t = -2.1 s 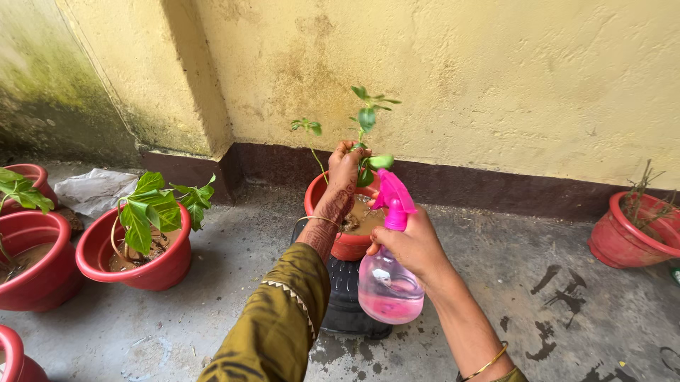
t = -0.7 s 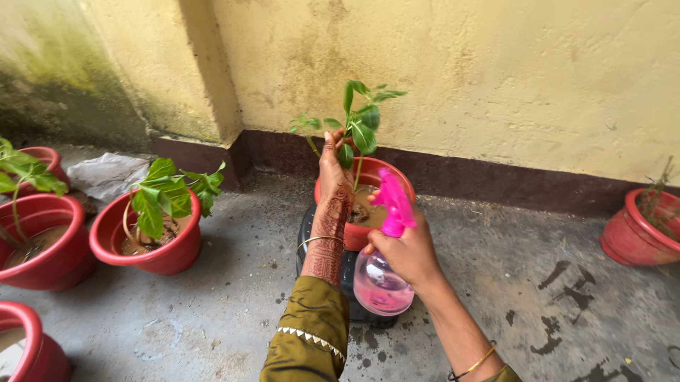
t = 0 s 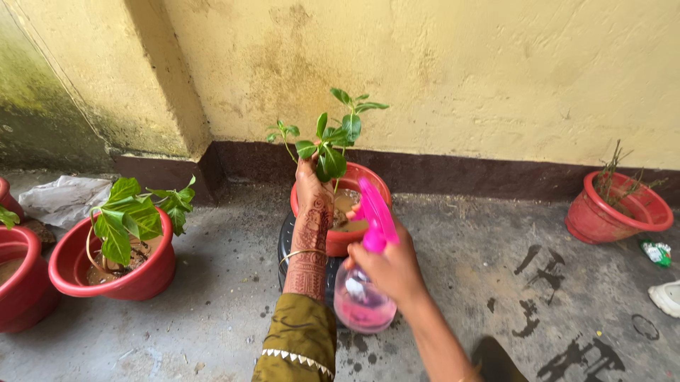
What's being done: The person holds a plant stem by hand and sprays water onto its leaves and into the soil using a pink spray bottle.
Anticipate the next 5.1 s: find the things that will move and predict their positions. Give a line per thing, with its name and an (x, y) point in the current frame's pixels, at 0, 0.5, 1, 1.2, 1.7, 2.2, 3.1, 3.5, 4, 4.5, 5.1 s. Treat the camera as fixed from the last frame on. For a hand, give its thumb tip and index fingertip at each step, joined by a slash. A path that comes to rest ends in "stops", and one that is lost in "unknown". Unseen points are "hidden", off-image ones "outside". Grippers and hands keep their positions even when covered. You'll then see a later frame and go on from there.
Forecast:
pink spray bottle: (368, 271) (415, 365) (392, 255) (391, 253) (403, 205) (387, 211) (382, 240) (398, 245) (395, 247) stops
small thin-stemmed plant with oval leaves: (331, 149) (329, 148) (344, 150) (355, 147) (346, 148) (338, 147) (344, 137) (343, 139) (365, 153) (370, 155) (362, 151)
left hand: (303, 147)/(317, 141) (297, 151)/(312, 145) (311, 134)/(331, 146) (326, 135)/(344, 138) (323, 114)/(340, 121) (335, 127)/(327, 121) (327, 124)/(335, 117) (325, 125)/(332, 122) (344, 136)/(352, 128) (349, 139)/(361, 134) (339, 134)/(349, 130)
right hand: (351, 246)/(352, 213) (363, 323)/(373, 269) (366, 226)/(360, 181) (363, 221)/(357, 159) (377, 187)/(368, 167) (356, 190)/(351, 174) (355, 213)/(349, 160) (372, 217)/(367, 191) (371, 219)/(367, 163) (365, 223)/(361, 193) (367, 228)/(365, 174)

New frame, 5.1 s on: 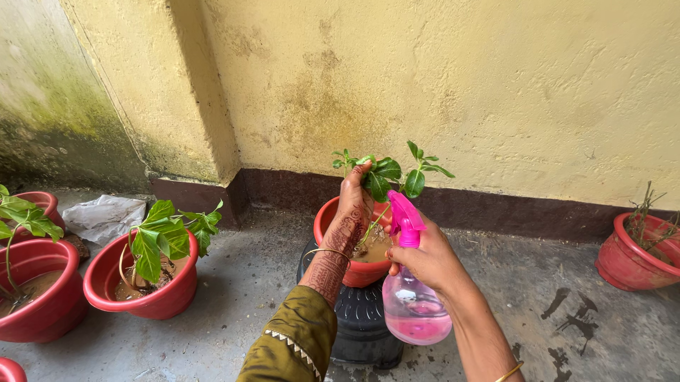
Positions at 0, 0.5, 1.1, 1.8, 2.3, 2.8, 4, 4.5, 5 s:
pink spray bottle: (415, 279) (418, 274) (410, 275) (409, 270) (413, 270) (409, 274) (439, 271) (405, 282) (402, 283)
small thin-stemmed plant with oval leaves: (387, 180) (389, 184) (396, 186) (395, 181) (396, 182) (395, 179) (392, 185) (416, 195) (443, 221)
left hand: (366, 163)/(374, 160) (366, 168)/(374, 164) (379, 169)/(393, 167) (378, 161)/(395, 168) (372, 161)/(392, 165) (372, 159)/(391, 163) (340, 163)/(371, 163) (311, 170)/(336, 170) (345, 171)/(366, 178)
right hand: (390, 253)/(390, 202) (397, 244)/(401, 194) (387, 247)/(386, 208) (385, 239)/(389, 201) (393, 239)/(402, 185) (387, 244)/(391, 191) (417, 241)/(417, 216) (380, 257)/(376, 196) (372, 256)/(366, 212)

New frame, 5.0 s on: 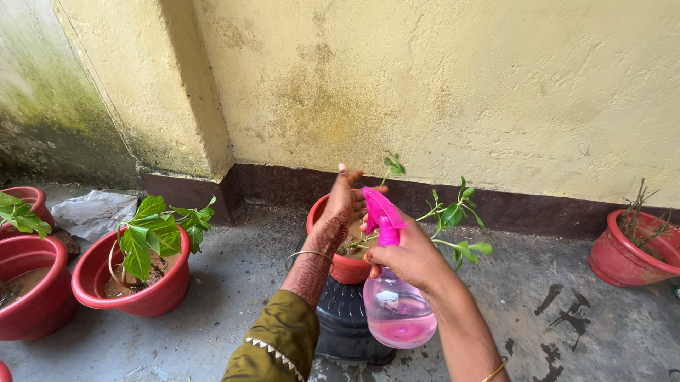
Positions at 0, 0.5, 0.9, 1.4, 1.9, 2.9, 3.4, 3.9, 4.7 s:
pink spray bottle: (396, 280) (410, 272) (404, 279) (406, 277) (414, 273) (413, 272) (405, 275) stops
small thin-stemmed plant with oval leaves: (438, 218) (440, 214) (427, 209) (433, 211) (441, 215) (377, 157) (334, 155) (383, 160) (332, 150)
left hand: (339, 166)/(361, 173) (349, 170)/(375, 180) (346, 175)/(356, 179) (347, 186)/(360, 184) (370, 251)/(366, 223) (347, 232)/(341, 200) (337, 222)/(334, 210) (353, 240)/(345, 217) (334, 218)/(331, 214)
right hand: (366, 253)/(360, 208) (386, 242)/(382, 207) (376, 250)/(366, 211) (382, 247)/(376, 215) (392, 241)/(389, 224) (390, 242)/(389, 220) (386, 246)/(387, 192) (382, 247)/(382, 193) (385, 245)/(388, 191)

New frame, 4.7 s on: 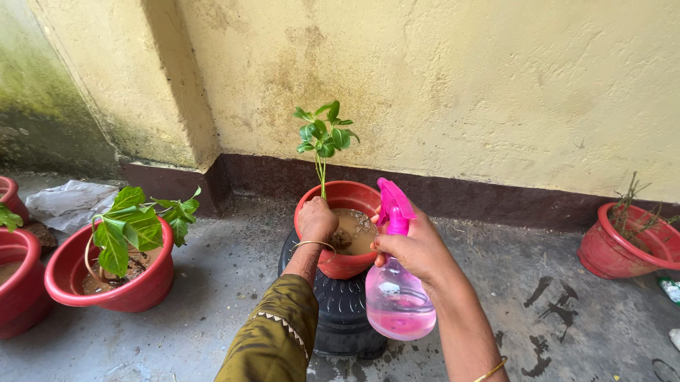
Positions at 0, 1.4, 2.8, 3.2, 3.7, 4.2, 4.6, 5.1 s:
pink spray bottle: (399, 272) (394, 265) (394, 282) (395, 284) (393, 293) (397, 299) (400, 301) (419, 289)
small thin-stemmed plant with oval leaves: (324, 140) (375, 169) (374, 155) (367, 153) (368, 156) (361, 156) (367, 161) (417, 223)
left hand: (326, 211)/(323, 206) (367, 182)/(368, 175) (359, 180)/(367, 179) (358, 178)/(366, 178) (358, 199)/(356, 196) (356, 199)/(354, 192) (357, 205)/(357, 195) (346, 241)/(295, 223)
right hand: (379, 241)/(383, 184) (371, 237)/(370, 191) (371, 257)/(370, 197) (368, 258)/(366, 221) (363, 266)/(362, 242) (365, 274)/(361, 251) (369, 276)/(364, 257) (395, 260)/(391, 243)

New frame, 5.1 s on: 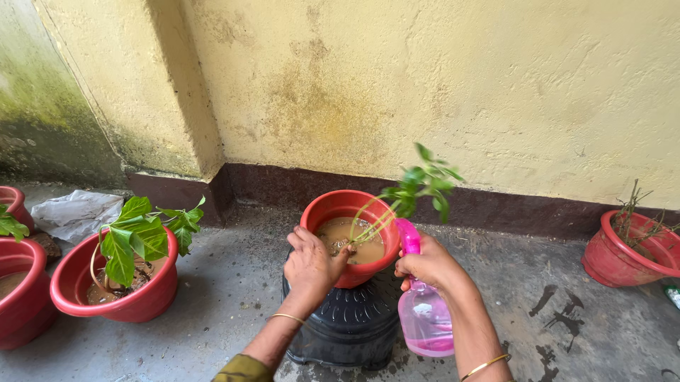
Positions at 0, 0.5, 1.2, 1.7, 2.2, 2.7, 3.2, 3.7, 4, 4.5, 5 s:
pink spray bottle: (423, 296) (422, 300) (409, 302) (440, 294) (469, 285) (463, 286) (432, 288) (403, 291) (402, 293) (407, 285) (405, 281)
small thin-stemmed plant with oval leaves: (412, 191) (412, 191) (412, 191) (412, 191) (412, 191) (378, 269) (353, 169) (357, 172) (354, 171) (359, 166) (359, 166)
left hand: (350, 248)/(300, 230) (325, 249)/(304, 231) (319, 234)/(282, 223) (310, 235)/(298, 218) (332, 255)/(305, 213) (346, 249)/(359, 262) (338, 177)/(350, 179) (338, 180)/(359, 173) (335, 176)/(358, 169) stops
right hand: (399, 267)/(395, 251) (393, 271)/(394, 255) (376, 277)/(357, 219) (420, 272)/(406, 203) (449, 256)/(433, 221) (441, 257)/(429, 223) (410, 260)/(398, 200) (370, 262)/(359, 232) (372, 260)/(361, 225) (380, 258)/(370, 230) (380, 253)/(372, 222)

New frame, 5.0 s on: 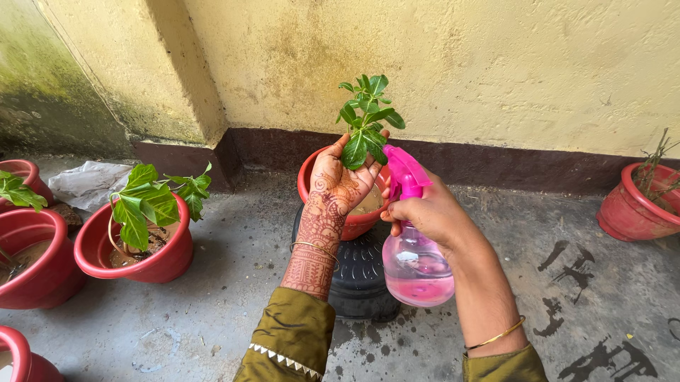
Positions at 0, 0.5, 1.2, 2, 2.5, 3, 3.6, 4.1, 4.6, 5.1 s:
pink spray bottle: (415, 238) (432, 228) (425, 226) (415, 209) (421, 215) (408, 219) (404, 213) (413, 208) (396, 219) (366, 235)
small thin-stemmed plant with oval leaves: (365, 124) (363, 122) (364, 119) (351, 113) (346, 106) (347, 109) (351, 109) (345, 109) (344, 117) (338, 115)
left hand: (345, 136)/(369, 124) (344, 134)/(369, 122) (343, 134)/(368, 124) (330, 133)/(358, 125) (329, 133)/(351, 115) (330, 132)/(355, 119) (333, 131)/(358, 117) (318, 127)/(340, 119) (297, 135)/(318, 131) (285, 135)/(303, 126)
right hand: (389, 211)/(380, 180) (410, 201)/(406, 176) (401, 198)/(393, 167) (383, 185)/(377, 154) (393, 190)/(384, 169) (383, 194)/(366, 153) (375, 182)/(367, 138) (389, 178)/(387, 152) (368, 188)/(365, 155) (332, 211)/(329, 181)

